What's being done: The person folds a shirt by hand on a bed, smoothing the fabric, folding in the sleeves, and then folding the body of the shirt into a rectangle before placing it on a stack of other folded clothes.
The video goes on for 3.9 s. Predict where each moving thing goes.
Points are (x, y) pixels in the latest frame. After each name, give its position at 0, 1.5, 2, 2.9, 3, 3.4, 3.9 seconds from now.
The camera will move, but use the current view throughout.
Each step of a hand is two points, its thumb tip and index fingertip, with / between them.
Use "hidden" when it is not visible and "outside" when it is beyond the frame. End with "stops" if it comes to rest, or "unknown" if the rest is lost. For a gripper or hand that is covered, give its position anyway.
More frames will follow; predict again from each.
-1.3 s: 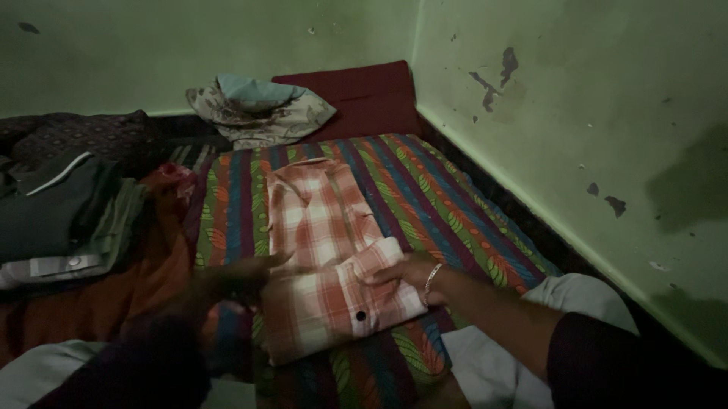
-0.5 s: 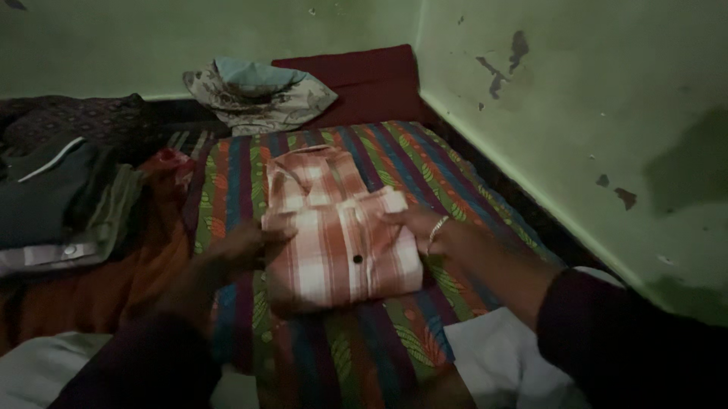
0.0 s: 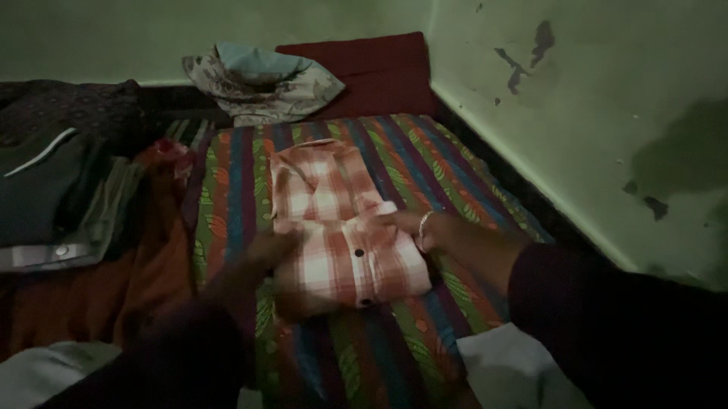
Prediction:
left hand: (298, 233)/(282, 249) (343, 263)/(328, 240) (335, 251)/(320, 243) (355, 236)/(337, 226) (352, 232)/(338, 223) (345, 211)/(333, 203) (348, 270)/(335, 242)
right hand: (372, 220)/(381, 228) (342, 265)/(350, 236) (403, 232)/(410, 211) (391, 247)/(387, 239) (387, 248)/(386, 242) (398, 282)/(386, 257) (342, 263)/(347, 236)

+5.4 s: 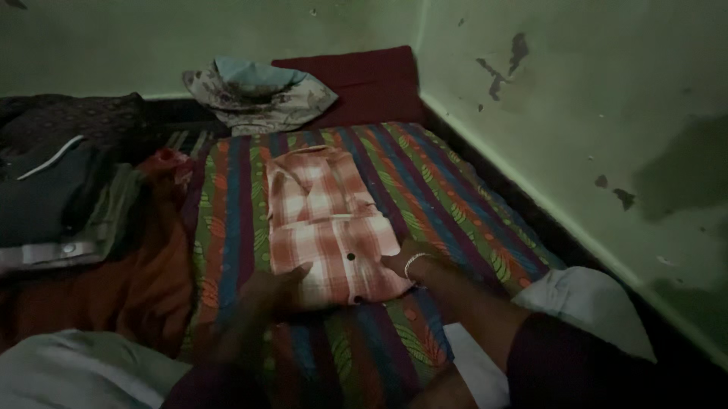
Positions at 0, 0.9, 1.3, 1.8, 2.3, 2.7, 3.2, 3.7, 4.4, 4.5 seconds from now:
left hand: (307, 268)/(285, 292) (309, 283)/(294, 275) (292, 275)/(281, 285) (263, 278)/(252, 273) (345, 273)/(330, 258) (337, 274)/(320, 245) (294, 275)/(274, 253) (340, 266)/(325, 246) (310, 268)/(284, 250) (304, 271)/(275, 250)
right hand: (379, 260)/(408, 245) (385, 259)/(408, 250) (392, 255)/(408, 257) (393, 252)/(410, 238) (351, 254)/(350, 249) (334, 272)/(346, 242) (359, 272)/(360, 245) (338, 256)/(350, 230) (371, 259)/(385, 235) (373, 258)/(391, 232)

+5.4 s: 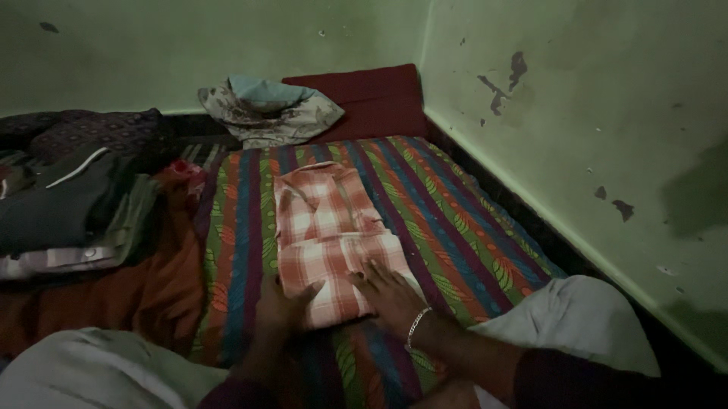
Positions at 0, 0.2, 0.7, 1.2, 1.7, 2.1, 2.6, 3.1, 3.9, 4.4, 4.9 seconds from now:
left hand: (320, 283)/(284, 275) (320, 284)/(284, 276) (318, 288)/(284, 281) (310, 287)/(283, 274) (310, 284)/(299, 272) (270, 279)/(265, 276) (283, 249)/(306, 254) (298, 246)/(300, 264) (314, 248)/(278, 240) (310, 239)/(288, 231) (303, 251)/(281, 245)
right hand: (371, 318)/(350, 272) (399, 306)/(365, 270) (411, 296)/(369, 272) (379, 314)/(345, 283) (370, 313)/(344, 279) (377, 293)/(350, 275) (379, 268)/(356, 244) (369, 218)/(359, 195) (401, 286)/(389, 260) (395, 266)/(388, 246) (381, 255)/(397, 240)

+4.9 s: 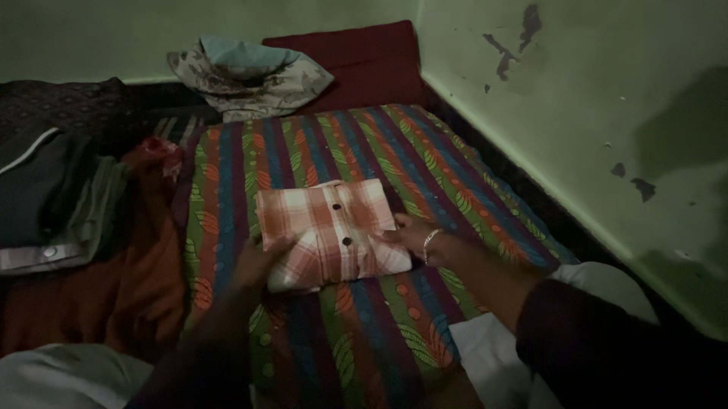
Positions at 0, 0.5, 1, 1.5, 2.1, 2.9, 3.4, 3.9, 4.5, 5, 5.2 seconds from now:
orange and white plaid shirt: (331, 233) (336, 235) (334, 243) (331, 272) stops
left hand: (292, 237)/(269, 230) (292, 228)/(274, 237) (288, 234)/(283, 249) (272, 241)/(269, 245) (322, 257)/(302, 231) (318, 254)/(302, 231) (314, 252)/(295, 229) (310, 255)/(296, 234) (325, 265)/(306, 242) (331, 275)/(311, 239) (325, 266)/(303, 237)
right hand: (377, 238)/(394, 221) (391, 227)/(398, 226) (374, 223)/(387, 230) (371, 246)/(391, 240) (325, 262)/(337, 228) (331, 249)/(346, 220) (361, 246)/(375, 218) (361, 297)/(365, 286) (371, 323)/(355, 290) (343, 308)/(349, 264) (359, 315)/(346, 267)

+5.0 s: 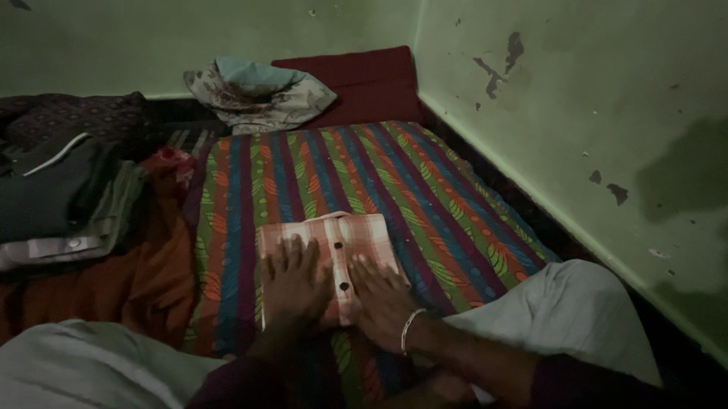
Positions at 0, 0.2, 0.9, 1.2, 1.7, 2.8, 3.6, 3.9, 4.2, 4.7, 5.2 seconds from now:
left hand: (333, 271)/(315, 238) (327, 263)/(308, 237) (325, 264)/(307, 238) (318, 258)/(295, 236) (321, 238)/(291, 219) (281, 248)/(266, 240) (294, 250)/(301, 249) (298, 267)/(286, 281) (291, 277)/(280, 273) (302, 270)/(320, 273) (297, 280)/(279, 252)
right hand: (344, 304)/(351, 263) (359, 309)/(348, 262) (338, 264)/(351, 240) (356, 258)/(362, 242) (348, 229)/(352, 217) (371, 239)/(390, 219) (374, 247)/(386, 257) (377, 249)/(404, 255) (378, 249)/(405, 249) (377, 258)/(406, 252) (379, 258)/(399, 233)

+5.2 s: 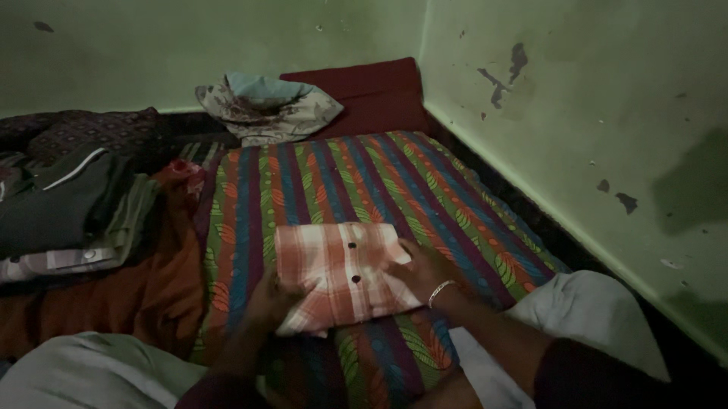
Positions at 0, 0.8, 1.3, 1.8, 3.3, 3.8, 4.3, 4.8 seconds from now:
orange and white plaid shirt: (345, 275) (346, 276) (350, 280) (349, 282) (340, 280) (345, 280) (349, 276) (372, 232)
left hand: (304, 292)/(286, 265) (293, 261)/(285, 271) (292, 257)/(281, 266) (288, 254)/(281, 244) (332, 271)/(314, 250) (295, 269)/(292, 263) (334, 274)/(333, 258) (317, 207)/(336, 216)
right hand: (384, 269)/(404, 244) (387, 239)/(402, 242) (382, 241)/(396, 232) (390, 228)/(388, 218) (347, 274)/(350, 247) (388, 258)/(404, 247) (385, 256)/(392, 257) (344, 200)/(347, 164)

